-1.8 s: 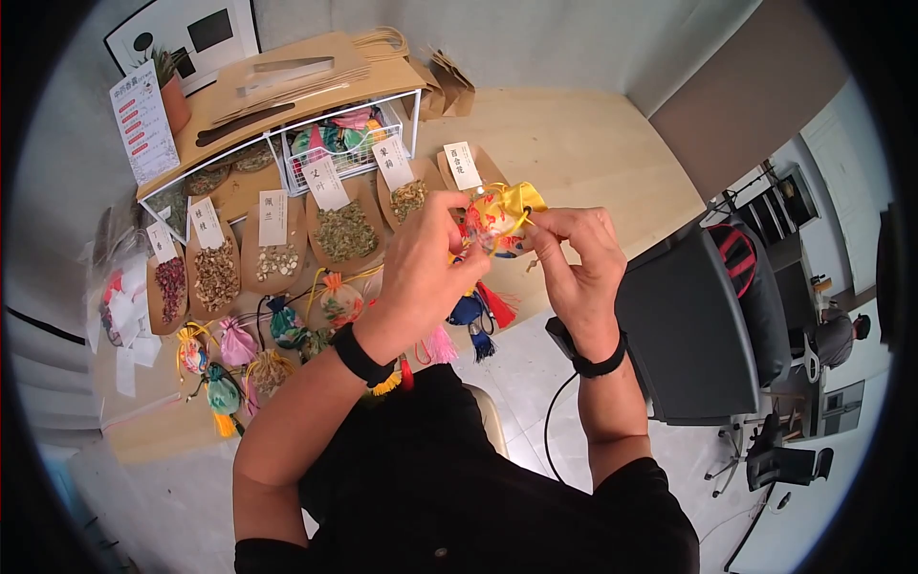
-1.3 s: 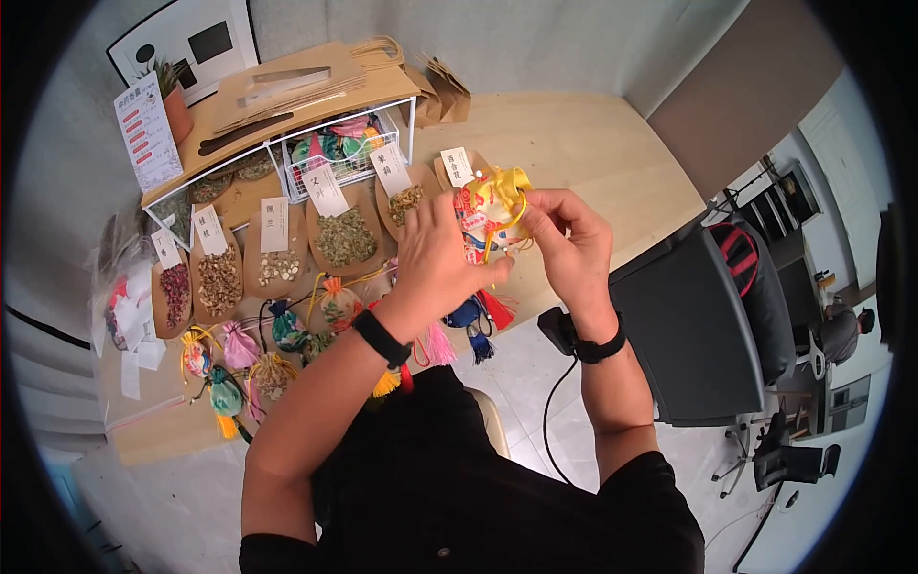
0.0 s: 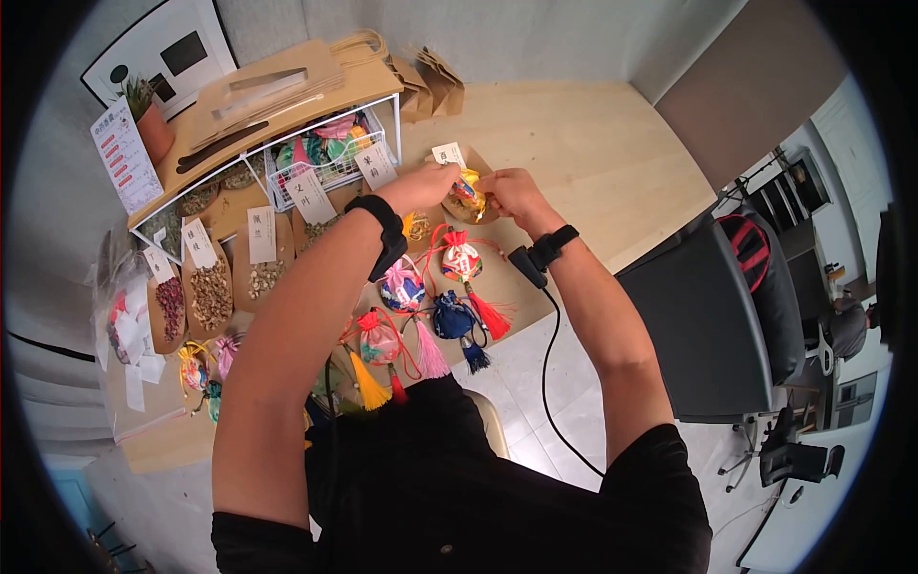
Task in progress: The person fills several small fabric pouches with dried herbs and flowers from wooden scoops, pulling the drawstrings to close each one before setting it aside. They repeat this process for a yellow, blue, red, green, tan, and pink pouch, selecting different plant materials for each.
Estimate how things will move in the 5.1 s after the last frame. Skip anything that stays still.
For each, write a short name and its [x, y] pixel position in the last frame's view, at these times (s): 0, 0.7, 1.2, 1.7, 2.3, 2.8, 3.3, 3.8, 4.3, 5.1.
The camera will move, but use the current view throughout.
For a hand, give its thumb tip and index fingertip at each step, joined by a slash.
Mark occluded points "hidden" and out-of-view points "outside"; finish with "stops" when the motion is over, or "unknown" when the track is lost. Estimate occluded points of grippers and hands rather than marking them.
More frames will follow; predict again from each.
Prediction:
yellow floral pouch with yellow tassel: [466, 192] [470, 187] [472, 188] [475, 183] [482, 184] [480, 183] [486, 183] [479, 179] stops
left hand: [454, 170]/[446, 186] [469, 157]/[460, 164] [464, 167]/[463, 160] [483, 151]/[462, 158] [473, 161]/[471, 161] [476, 151]/[475, 153] [479, 155]/[475, 158] [474, 146]/[475, 152] [462, 155]/[460, 158] [450, 163]/[453, 166]
right hand: [476, 183]/[476, 189] [480, 183]/[481, 191] [480, 181]/[482, 190] [486, 179]/[489, 189] [489, 177]/[492, 187] [491, 179]/[493, 189] [492, 178]/[493, 188] [491, 180]/[492, 190] [493, 181]/[498, 190] [502, 172]/[500, 181]

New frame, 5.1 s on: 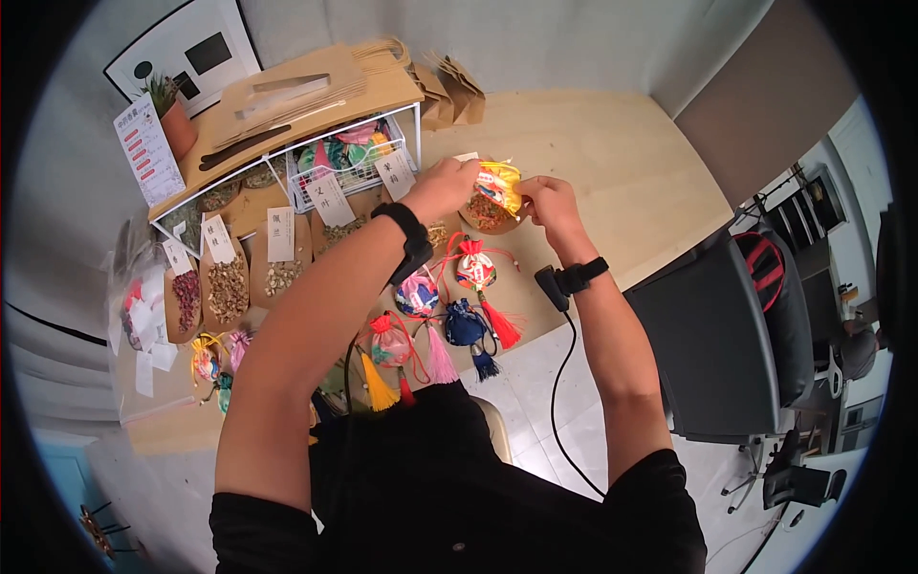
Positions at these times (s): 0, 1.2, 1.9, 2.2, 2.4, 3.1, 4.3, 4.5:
yellow floral pouch with yellow tassel: [498, 185] [168, 394] [145, 307] [156, 306] [156, 309] [154, 305] [153, 323] [153, 323]
left hand: [468, 173]/[471, 176] [169, 420]/[182, 416] [146, 321]/[150, 327] [161, 322]/[162, 333] [165, 328]/[153, 337] [160, 315]/[153, 310] [307, 409]/[302, 397] [359, 395]/[352, 386]
right hand: [519, 184]/[517, 193] [286, 348]/[275, 331] [539, 266]/[536, 271] [549, 262]/[545, 264] [550, 265]/[547, 266] [544, 270]/[540, 270] [455, 323]/[463, 301] [463, 320]/[465, 310]

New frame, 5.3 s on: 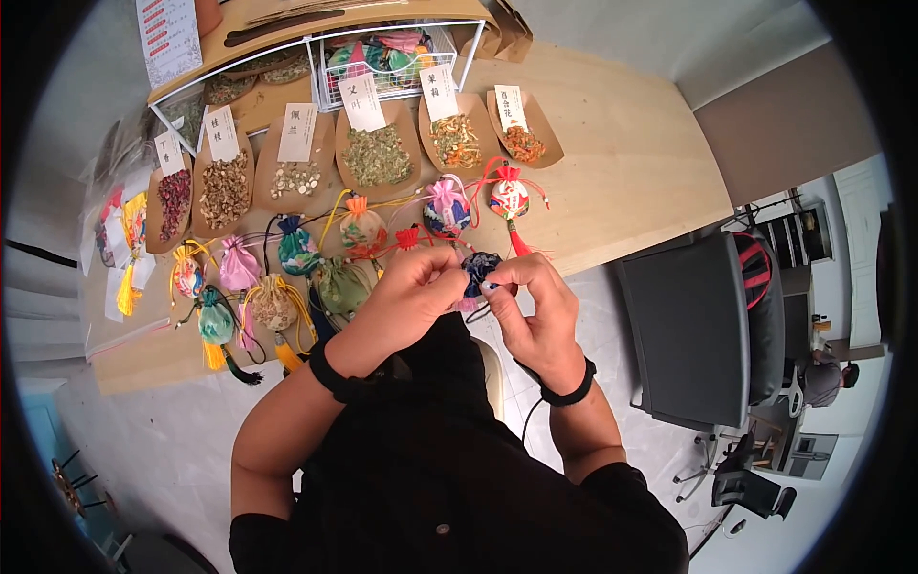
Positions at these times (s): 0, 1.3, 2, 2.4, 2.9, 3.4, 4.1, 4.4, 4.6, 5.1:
navy blue patterned pouch: [479, 274] [473, 279] [472, 268] [478, 285] [476, 294] [490, 292] [474, 281] [485, 269] [484, 262] [465, 150]
left hand: [465, 278]/[452, 297] [440, 304]/[427, 298] [470, 291]/[443, 287] [463, 304]/[441, 292] [470, 312]/[443, 310] [478, 310]/[446, 310] [467, 273]/[435, 284] [465, 307]/[468, 221] [489, 312]/[495, 254] [492, 192]/[488, 202]
right hand: [488, 289]/[496, 281] [505, 263]/[500, 265] [483, 286]/[489, 262] [501, 301]/[504, 271] [500, 311]/[498, 293] [510, 301]/[520, 290] [484, 308]/[485, 295] [507, 285]/[516, 275] [514, 273]/[518, 262] [490, 140]/[489, 137]

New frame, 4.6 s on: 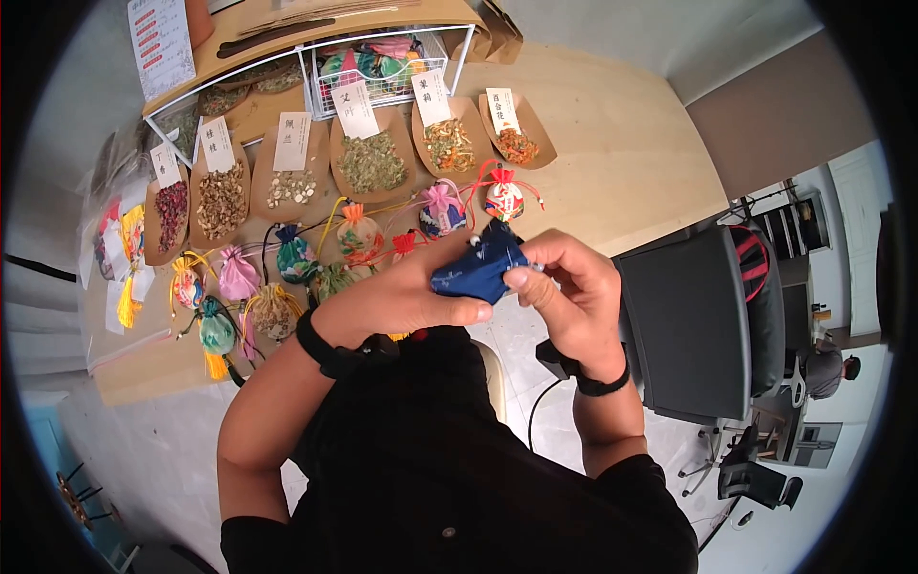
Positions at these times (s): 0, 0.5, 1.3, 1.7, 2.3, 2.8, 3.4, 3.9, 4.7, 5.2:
navy blue patterned pouch: [480, 265] [458, 155] [452, 125] [459, 134] [463, 131] [465, 136] [461, 138] [465, 135] [466, 133] [456, 124]
left hand: [487, 314]/[491, 257] [487, 195]/[482, 206] [443, 104]/[417, 141] [460, 111]/[428, 126] [473, 97]/[442, 111] [475, 100]/[446, 112] [474, 98]/[447, 111] [477, 96]/[450, 110] [466, 103]/[437, 117] [446, 102]/[428, 123]
right hand: [510, 275]/[514, 264] [483, 144]/[481, 141] [471, 121]/[471, 131] [471, 129]/[471, 139] [473, 124]/[473, 136] [476, 131]/[477, 138] [475, 131]/[473, 142] [477, 128]/[478, 140] [484, 131]/[481, 139] [480, 118]/[477, 129]

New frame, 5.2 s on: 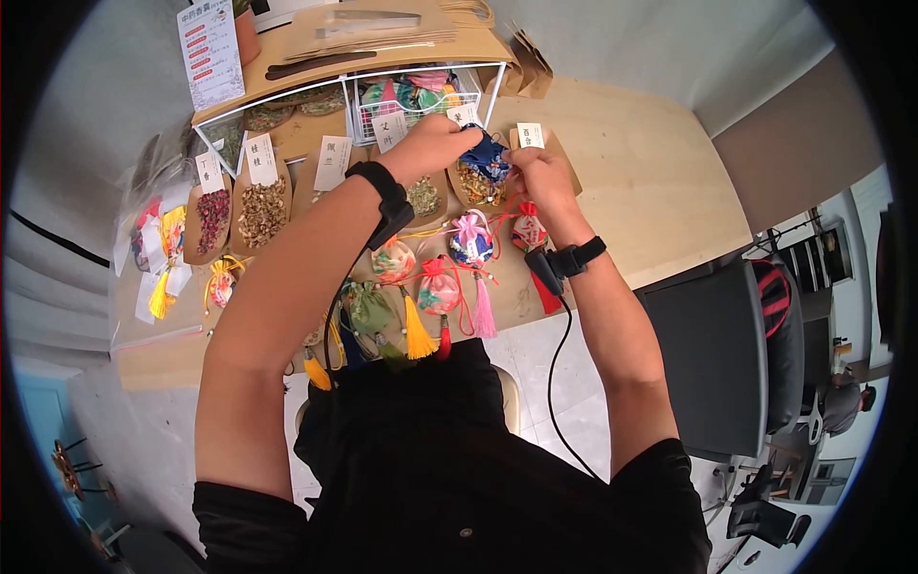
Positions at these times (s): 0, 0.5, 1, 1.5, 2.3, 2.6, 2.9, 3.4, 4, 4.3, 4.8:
navy blue patterned pouch: [486, 158] [426, 142] [342, 169] [435, 157] [449, 146] [411, 138] [204, 166] [135, 240] [127, 248] [131, 234] [159, 227]
left hand: [477, 137]/[460, 156] [402, 147]/[409, 158] [317, 168]/[351, 162] [407, 142]/[423, 156] [426, 131]/[424, 152] [375, 141]/[381, 156] [198, 195]/[202, 204] [135, 259]/[138, 267] [129, 255]/[135, 266] [136, 253]/[139, 259] [162, 228]/[170, 242]
right hand: [509, 153]/[506, 163] [477, 149]/[464, 139] [448, 205]/[440, 190] [464, 178]/[462, 153] [499, 174]/[498, 167] [511, 166]/[505, 159] [552, 185]/[547, 177] [598, 242]/[597, 238] stops

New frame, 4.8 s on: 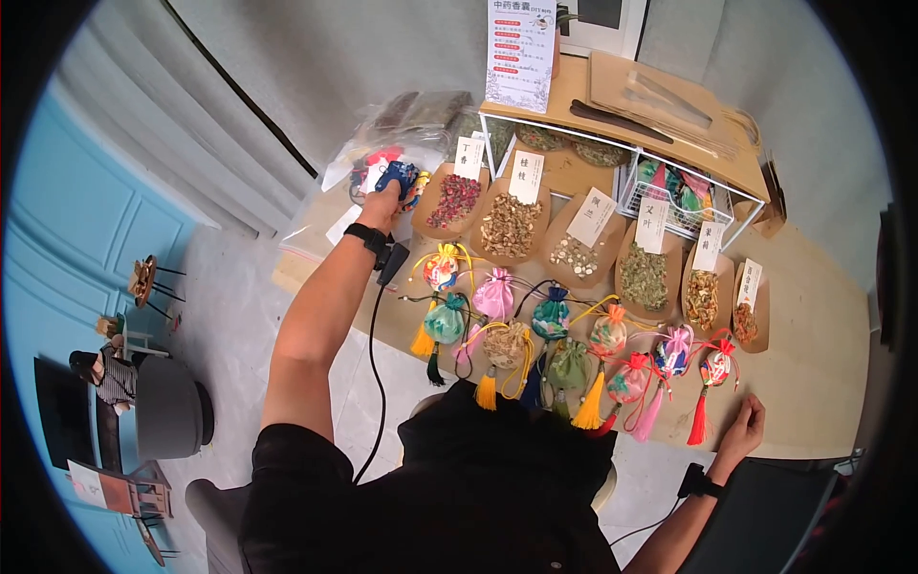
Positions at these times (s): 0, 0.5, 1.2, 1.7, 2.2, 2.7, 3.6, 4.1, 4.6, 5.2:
navy blue patterned pouch: [397, 178] [400, 186] hidden hidden [440, 210] stops
coral red floral pouch with red tassel: [627, 380] [627, 380] [627, 380] [627, 380] [627, 379] [630, 389] [641, 380] [636, 405] [631, 395] [637, 390]
left hand: [397, 179]/[399, 196] [404, 196]/[375, 204] [419, 191]/[412, 188] [449, 186]/[447, 188] [613, 381]/[613, 363] [634, 378]/[619, 374] [636, 384]/[630, 383] [634, 407]/[634, 402] [627, 396]/[615, 396] [644, 392]/[639, 388]
right hand: [749, 402]/[749, 397] [749, 401]/[749, 397] [748, 403]/[749, 397] [742, 399]/[743, 392] [643, 373]/[651, 349] [654, 381]/[654, 372] [663, 412]/[668, 402] [651, 411]/[649, 409] [673, 410]/[672, 413] [649, 408]/[650, 397]

